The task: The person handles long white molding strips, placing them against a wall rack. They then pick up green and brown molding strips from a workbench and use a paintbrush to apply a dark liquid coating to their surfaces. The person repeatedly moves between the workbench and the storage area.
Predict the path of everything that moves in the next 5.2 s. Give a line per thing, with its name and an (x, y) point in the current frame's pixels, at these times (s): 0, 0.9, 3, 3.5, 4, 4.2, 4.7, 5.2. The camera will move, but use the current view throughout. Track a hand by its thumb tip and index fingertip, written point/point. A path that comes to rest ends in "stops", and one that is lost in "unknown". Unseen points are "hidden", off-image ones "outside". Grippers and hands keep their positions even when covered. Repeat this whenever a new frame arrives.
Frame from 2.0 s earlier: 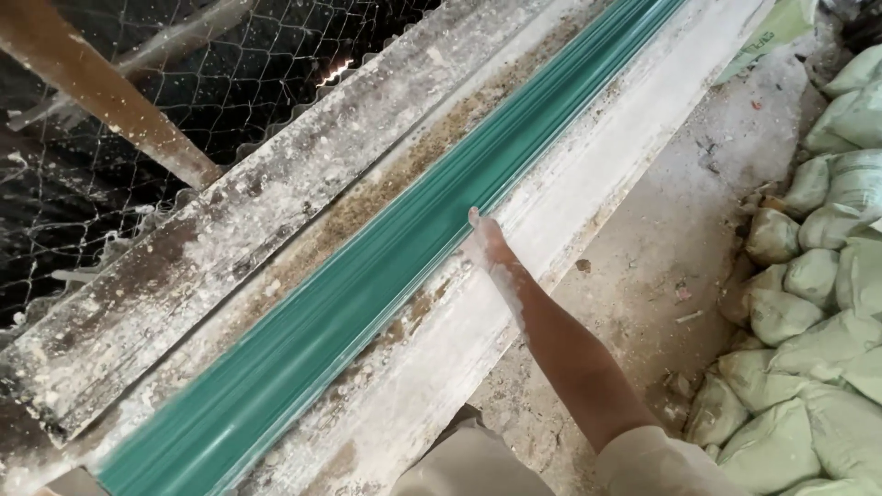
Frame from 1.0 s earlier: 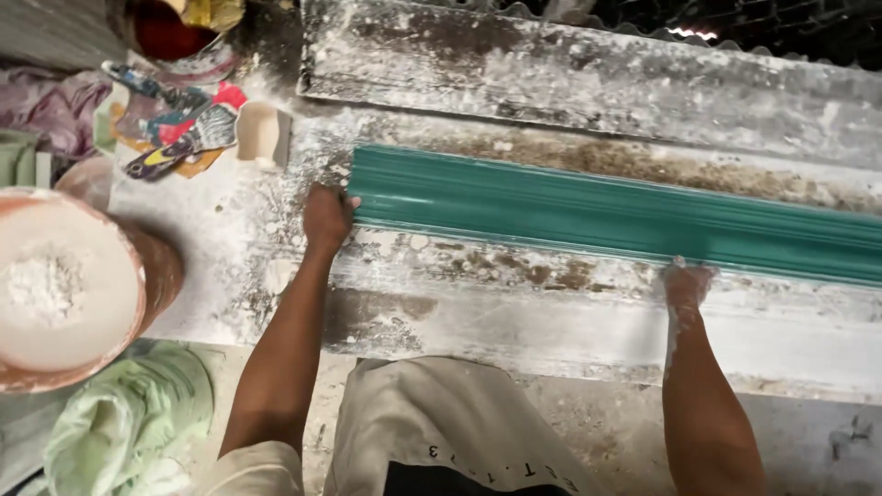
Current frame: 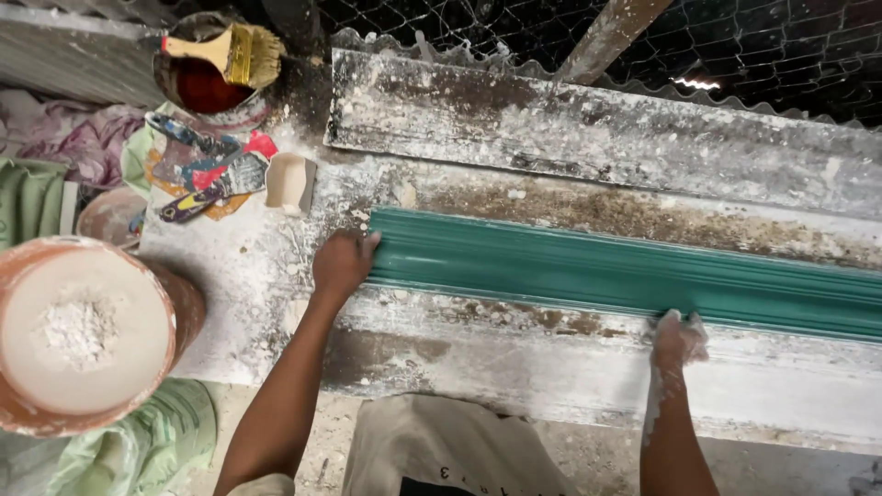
long green molding strip: (661, 280) (738, 280) stops
long brown molding strip with plaster-coated back: (620, 134) (635, 152) (716, 342) (691, 343) (694, 350) (643, 334) (610, 323) (583, 347)
left hand: (375, 236)/(363, 246) (466, 130)/(457, 82) unknown
right hand: (676, 314)/(698, 315) (631, 276)/(630, 261) (765, 383)/(748, 373) (784, 388)/(757, 388) (699, 377)/(710, 387) (676, 365)/(701, 341) (700, 333)/(732, 331) (571, 295)/(570, 279)

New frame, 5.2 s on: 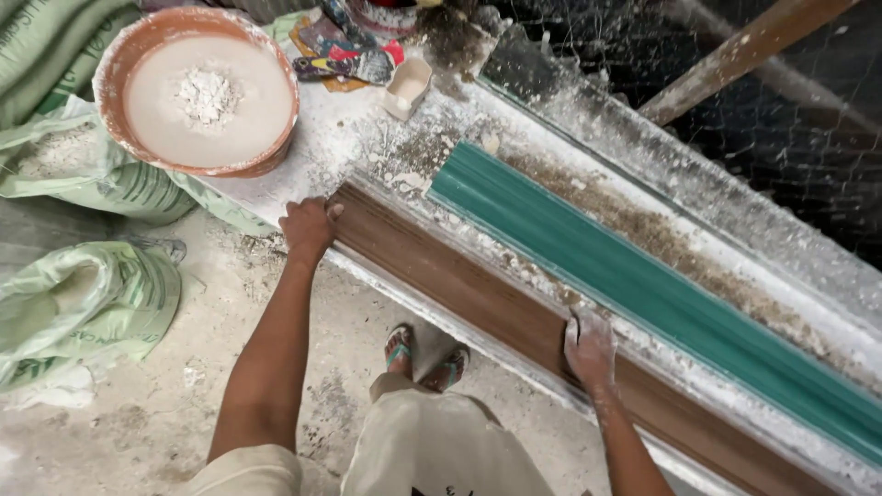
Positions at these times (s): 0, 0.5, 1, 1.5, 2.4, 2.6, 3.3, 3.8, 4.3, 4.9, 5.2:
long green molding strip: (668, 310) (666, 316) (670, 314) (668, 317) (674, 359) (689, 369) (702, 373) (749, 393) (668, 338) stops
left hand: (339, 205)/(324, 208) (366, 180)/(357, 169) (446, 191)/(427, 174) (444, 189)/(426, 174) (466, 222)/(437, 218) (472, 231)/(441, 228) (483, 240)/(464, 229) (476, 227)/(456, 228) (451, 204)/(446, 201) (415, 11)/(404, 11) (430, 10)/(423, 25)
right hand: (573, 321)/(575, 308) (586, 303)/(615, 270) (582, 303)/(615, 265) (575, 301)/(618, 248) (547, 338)/(577, 342) (554, 339)/(582, 341) (561, 341)/(584, 335) (540, 336)/(556, 339) (548, 313)/(565, 307) (442, 194)/(447, 181) (436, 179)/(438, 171)

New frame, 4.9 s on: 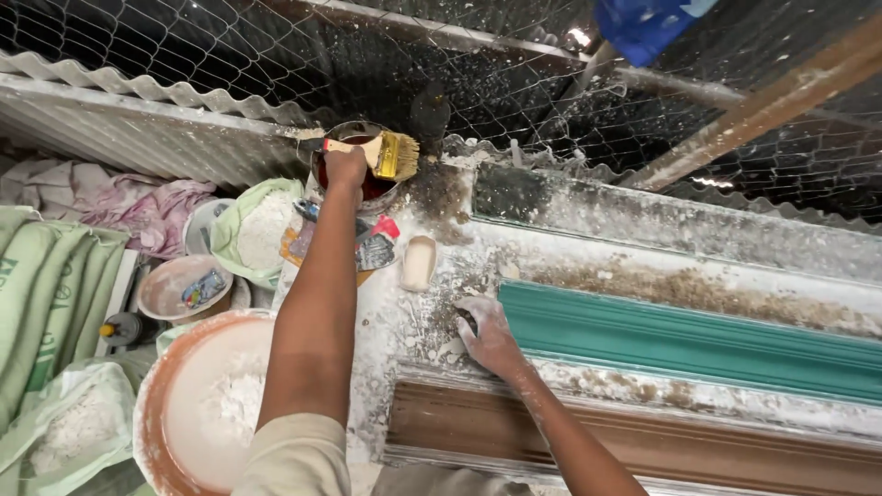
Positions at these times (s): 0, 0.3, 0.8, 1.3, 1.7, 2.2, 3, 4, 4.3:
wide paintbrush with yellow ferrule: (375, 153) (375, 157) (358, 158) (332, 152) (326, 147) (436, 313) (858, 482) outside outside
left hand: (358, 146)/(346, 146) (372, 140)/(369, 152) (364, 159)/(354, 151) (349, 160)/(349, 145) (344, 154)/(342, 143) (448, 303)/(450, 277) outside outside outside
right hand: (460, 322)/(459, 305) (449, 312)/(446, 298) (449, 321)/(446, 306) (455, 316)/(453, 304) (491, 317)/(489, 302) (594, 419)/(592, 400) outside outside outside

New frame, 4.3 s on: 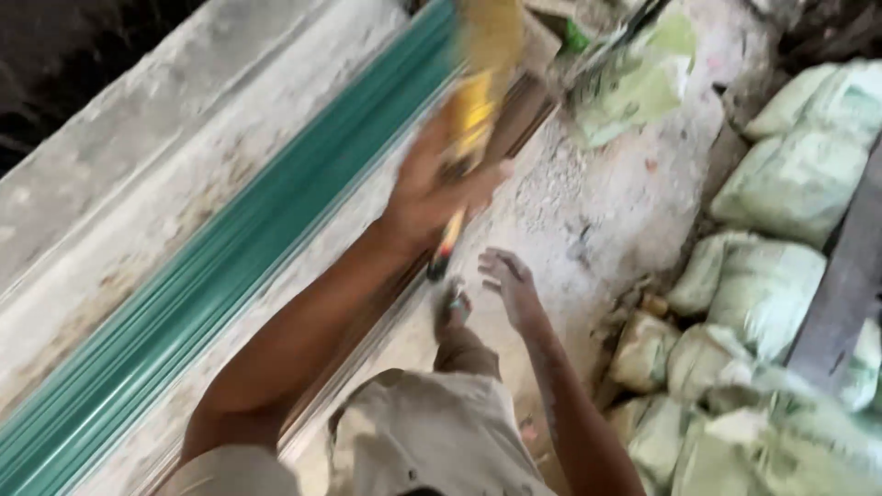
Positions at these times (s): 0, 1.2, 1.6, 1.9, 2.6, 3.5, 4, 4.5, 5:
wide paintbrush with yellow ferrule: (471, 131) (253, 107) outside outside outside outside outside outside outside
left hand: (435, 179)/(426, 106) (294, 126)/(291, 94) outside outside outside outside outside outside outside
right hand: (496, 264)/(487, 252) (493, 220)/(482, 208) (301, 381)/(296, 363) outside outside outside outside outside outside

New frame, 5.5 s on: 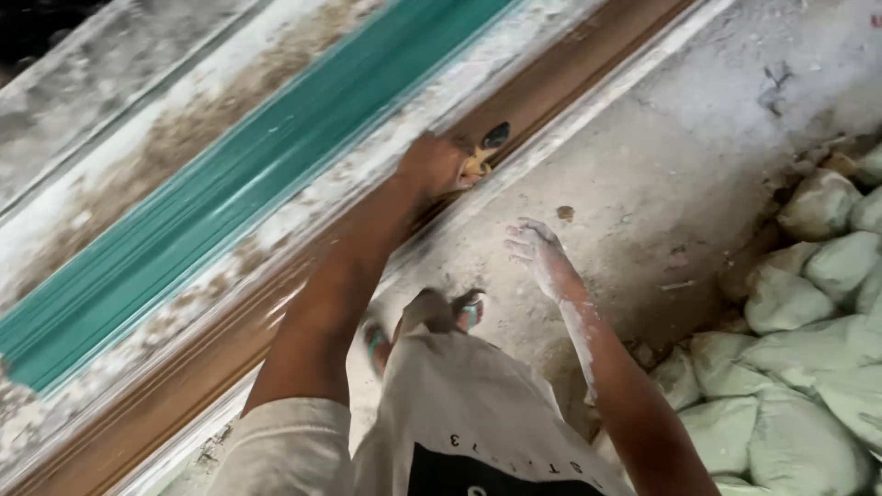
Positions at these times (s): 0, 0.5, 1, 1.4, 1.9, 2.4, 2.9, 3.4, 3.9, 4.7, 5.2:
wide paintbrush with yellow ferrule: (475, 161) (645, 3) outside outside outside outside outside (431, 158) (244, 315) (144, 363) (306, 211)
left hand: (474, 183)/(454, 168) (640, 36)/(614, 18) outside outside outside outside outside (441, 161)/(412, 149) (263, 312)/(222, 314) (146, 366)/(145, 377) (316, 218)/(312, 215)
right hand: (526, 230)/(519, 222) (669, 93)/(652, 94) outside outside outside outside outside (545, 91)/(530, 93) (361, 223)/(346, 224) (334, 217)/(329, 193) (455, 198)/(452, 181)

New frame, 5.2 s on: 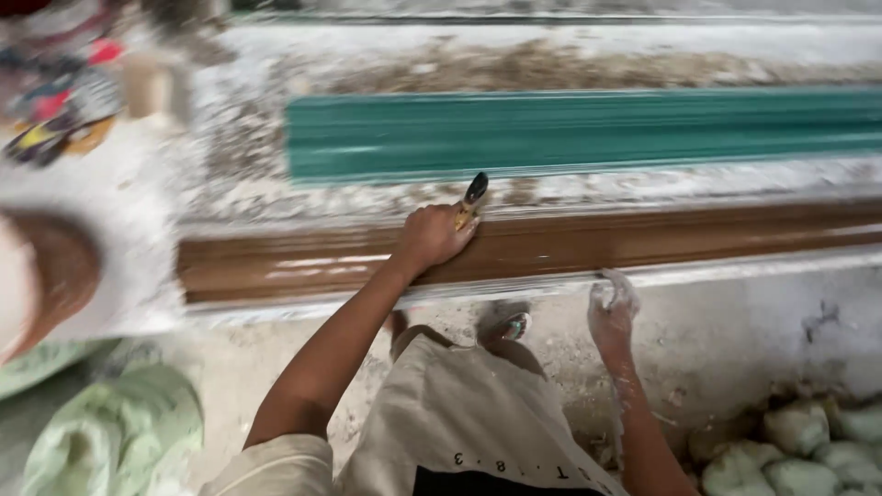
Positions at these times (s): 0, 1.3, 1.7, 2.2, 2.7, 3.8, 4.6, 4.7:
wide paintbrush with yellow ferrule: (469, 209) outside outside outside outside (685, 230) (270, 227) (218, 237)
left hand: (478, 225)/(465, 214) outside outside outside outside (698, 231)/(672, 226) (276, 243)/(272, 247) (243, 237)/(214, 224)
right hand: (596, 289)/(605, 272) outside outside outside outside (743, 273)/(715, 263) (490, 188)/(479, 179) (491, 185)/(482, 175)

